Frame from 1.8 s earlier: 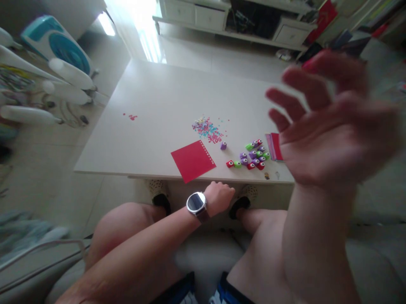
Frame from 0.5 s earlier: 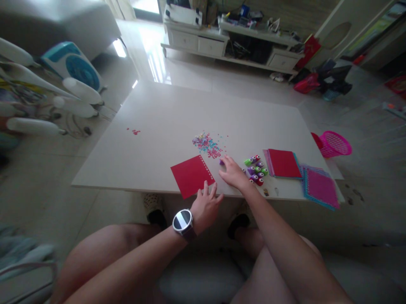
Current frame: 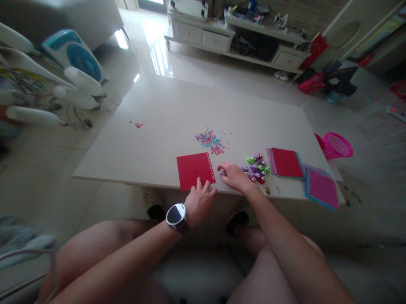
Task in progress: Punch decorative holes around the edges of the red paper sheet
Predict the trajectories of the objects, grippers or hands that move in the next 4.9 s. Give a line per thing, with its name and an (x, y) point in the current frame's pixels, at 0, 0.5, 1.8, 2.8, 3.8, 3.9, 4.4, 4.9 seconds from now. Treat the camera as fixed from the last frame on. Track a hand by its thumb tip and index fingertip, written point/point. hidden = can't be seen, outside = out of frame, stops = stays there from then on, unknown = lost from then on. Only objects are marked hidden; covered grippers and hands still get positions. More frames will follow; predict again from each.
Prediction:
small purple craft punch: (222, 173) (221, 177) (218, 183) (218, 186) (219, 184) (219, 184) (218, 185) (215, 185)
left hand: (208, 201)/(214, 189) (208, 190)/(215, 180) (205, 187)/(210, 187) stops
right hand: (223, 174)/(217, 173) (225, 178)/(218, 178) (221, 184)/(217, 185) (221, 187)/(217, 187) (220, 185)/(221, 185) (220, 185)/(221, 185) (220, 186)/(220, 186) (216, 186)/(212, 186)

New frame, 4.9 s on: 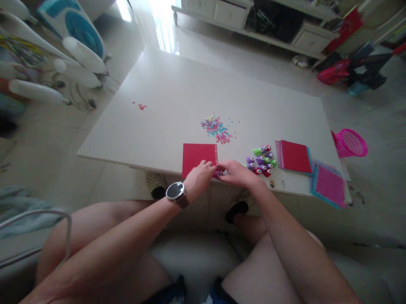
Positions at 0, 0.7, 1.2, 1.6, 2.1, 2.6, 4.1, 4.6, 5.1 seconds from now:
small purple craft punch: (219, 174) (218, 174) (218, 173) (218, 172) (219, 172) (228, 165) (234, 165) stops
left hand: (209, 173)/(214, 175) (209, 173)/(213, 174) (210, 173)/(213, 175) (208, 175)/(212, 175) (208, 178)/(213, 175) (207, 178)/(212, 177) (212, 179)/(216, 173) (261, 237)/(296, 235) (282, 244)/(308, 256)
right hand: (220, 176)/(216, 175) (218, 174)/(215, 174) (218, 175)/(218, 171) (218, 174)/(218, 171) (220, 173)/(219, 170) (231, 166)/(225, 164) (201, 214)/(196, 207) unknown

